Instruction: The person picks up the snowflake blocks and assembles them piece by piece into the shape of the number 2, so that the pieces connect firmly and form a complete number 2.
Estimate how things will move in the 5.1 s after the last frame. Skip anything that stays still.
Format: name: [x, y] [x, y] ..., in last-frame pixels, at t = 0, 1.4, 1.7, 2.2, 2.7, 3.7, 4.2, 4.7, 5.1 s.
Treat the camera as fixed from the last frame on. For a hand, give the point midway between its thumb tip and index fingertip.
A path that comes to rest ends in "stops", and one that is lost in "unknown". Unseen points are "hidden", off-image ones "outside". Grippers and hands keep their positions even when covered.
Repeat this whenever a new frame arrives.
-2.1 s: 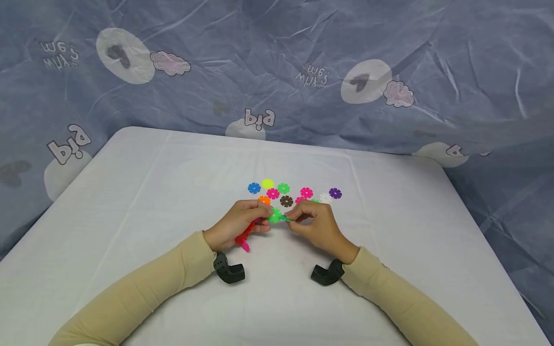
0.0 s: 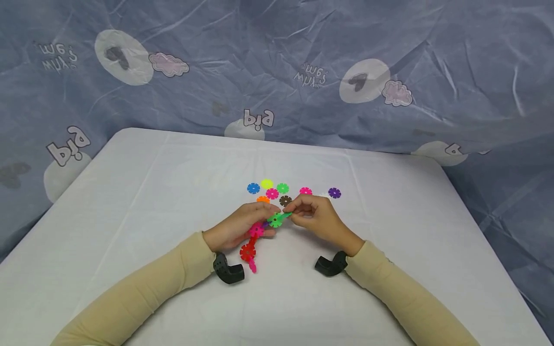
multicolored snowflake block chain: [257, 231] [250, 228] [251, 228] [247, 229] [253, 217] [256, 219] [256, 221] [254, 228] [248, 230]
teal snowflake block: [285, 216] [283, 221] [284, 221] [281, 214] [283, 214] [282, 221] [282, 223] [280, 222] [276, 224]
pink snowflake block: hidden [301, 206] [304, 207] [302, 209] [300, 211] [295, 220] [293, 222] [291, 221] [288, 222]
right hand: [295, 216] [308, 210] [307, 209] [308, 209] [307, 213] [303, 223] [301, 226] [300, 225] [296, 224]

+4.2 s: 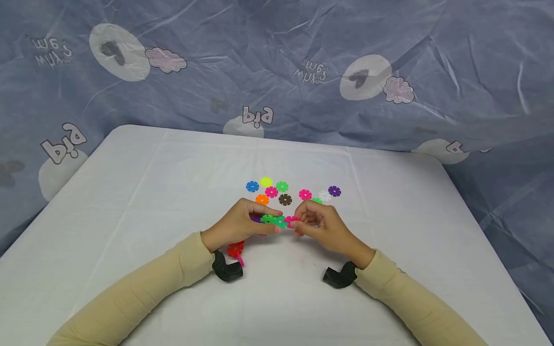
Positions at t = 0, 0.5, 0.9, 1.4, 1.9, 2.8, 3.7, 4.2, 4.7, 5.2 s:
multicolored snowflake block chain: [255, 220] [253, 228] [247, 230] [244, 229] [240, 229] [241, 231] [241, 234] [255, 223] [269, 194] [280, 170]
teal snowflake block: [281, 222] [280, 221] [275, 223] [271, 220] [266, 219] [267, 221] [278, 224] [284, 226] [292, 207] [297, 194]
pink snowflake block: [293, 221] [291, 220] [287, 221] [282, 217] [277, 214] [279, 215] [280, 222] [294, 230] [300, 214] [301, 205]
brown snowflake block: [285, 199] [285, 199] [285, 199] [285, 199] [287, 203] [292, 214] [288, 222] hidden hidden hidden
left hand: [287, 224] [285, 216] [285, 213] [281, 213] [277, 212] [279, 214] [281, 217] [274, 200] [263, 183] [276, 194]
right hand: [301, 225] [300, 224] [295, 224] [297, 204] [296, 205] [303, 217] [297, 227] [299, 227] [307, 211] [311, 202]

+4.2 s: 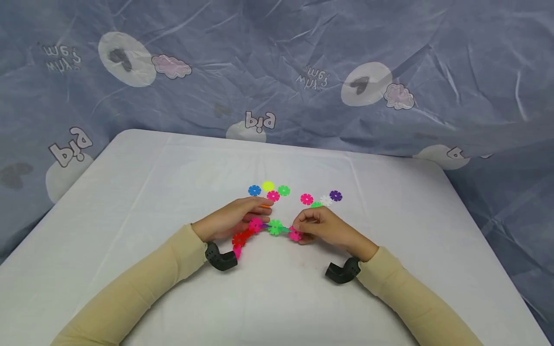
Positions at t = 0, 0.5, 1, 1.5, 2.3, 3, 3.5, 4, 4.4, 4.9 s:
multicolored snowflake block chain: [256, 226] [271, 197] [282, 173] [268, 178] [269, 182] [271, 180] [271, 178] [250, 183] [249, 185] [242, 185]
teal snowflake block: [286, 230] [293, 211] [298, 198] [287, 205] [284, 212] [286, 208] hidden hidden hidden [271, 198]
pink snowflake block: [295, 234] [301, 217] [303, 208] [291, 216] [288, 222] [288, 220] [292, 216] [286, 207] [285, 205] [281, 202]
brown snowflake block: hidden hidden hidden hidden hidden [290, 234] [297, 227] [295, 216] [293, 214] [293, 209]
left hand: [275, 204] [265, 186] [278, 198] [278, 184] [276, 186] [277, 184] [295, 197] [290, 206] stops
right hand: [300, 230] [308, 214] [313, 205] [300, 214] [297, 222] [297, 221] [301, 215] [312, 198] [314, 206] [317, 211]

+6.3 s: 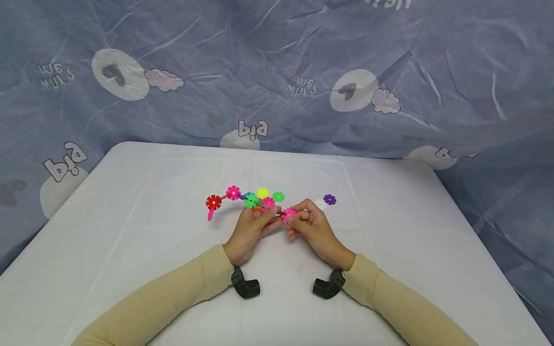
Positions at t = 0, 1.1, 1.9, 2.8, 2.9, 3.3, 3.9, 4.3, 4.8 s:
purple snowflake block: [330, 199] [330, 199] [334, 200] [300, 213] [297, 214] [295, 214] [293, 219] [292, 219] [288, 220]
right hand: [294, 216] [293, 210] [335, 202] [311, 215] [308, 217] [305, 218] [302, 224] [302, 225] [298, 226]

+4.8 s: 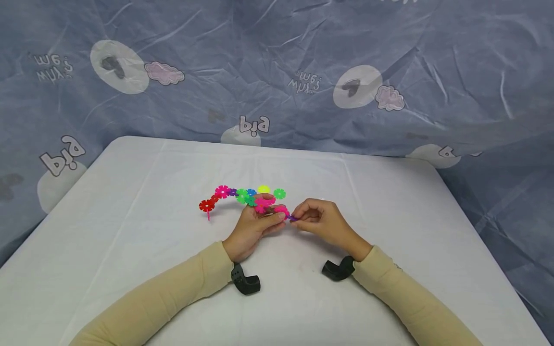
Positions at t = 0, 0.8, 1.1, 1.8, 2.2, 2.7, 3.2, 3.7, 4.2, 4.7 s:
teal snowflake block: hidden [254, 203] [253, 202] [247, 201] [247, 201] [249, 200] [250, 201] [249, 201] [247, 201] [233, 196]
brown snowflake block: hidden hidden hidden [268, 208] [268, 210] [269, 210] [270, 211] [269, 211] [268, 206] [251, 206]
green snowflake block: hidden [315, 212] [307, 211] [302, 218] [301, 219] [299, 221] [300, 223] [299, 221] [296, 221] [289, 230]
right hand: [300, 223] [320, 214] [317, 211] [314, 220] [311, 222] [311, 226] [310, 229] [308, 226] [304, 226] [295, 238]

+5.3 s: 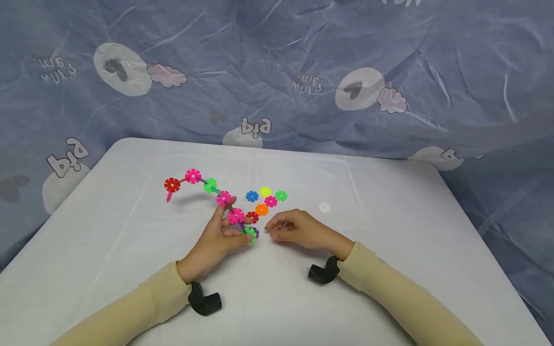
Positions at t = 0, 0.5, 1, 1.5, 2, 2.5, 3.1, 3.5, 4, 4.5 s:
multicolored snowflake block chain: [211, 185] [216, 186] [247, 194] [258, 200] [267, 203] [272, 201] [274, 199] [271, 203] stops
teal snowflake block: [217, 192] [222, 193] hidden hidden hidden [276, 210] [278, 208] hidden hidden hidden
pink snowflake block: [224, 199] [230, 200] [258, 208] [268, 213] [275, 217] [278, 219] [280, 217] [277, 217] [280, 218] [276, 222]
brown snowflake block: [230, 208] [234, 210] [262, 217] [272, 223] [277, 228] [280, 229] [281, 228] [279, 226] [281, 229] [277, 231]
pink snowflake block: [236, 216] [239, 219] [267, 227] [276, 232] [280, 237] [282, 240] [282, 239] [280, 236] [281, 239] [277, 241]
purple snowflake block: hidden [245, 229] [271, 238] [280, 244] [282, 250] [282, 252] [282, 251] [282, 249] [283, 252] [277, 252]
green snowflake block: [249, 234] [250, 239] [276, 250] [285, 256] [285, 262] [284, 265] [283, 265] [284, 261] [285, 264] [278, 265]
purple snowflake block: [256, 234] [262, 237] [289, 235] [291, 243] [291, 251] [288, 255] [287, 256] [289, 250] [292, 252] [287, 252]
left hand: [251, 217] [251, 221] [275, 233] [284, 237] [286, 243] stops
right hand: [274, 238] [267, 241] [298, 236] [297, 242] [297, 252] [297, 256] [295, 258] [297, 244] [325, 202] [329, 213]

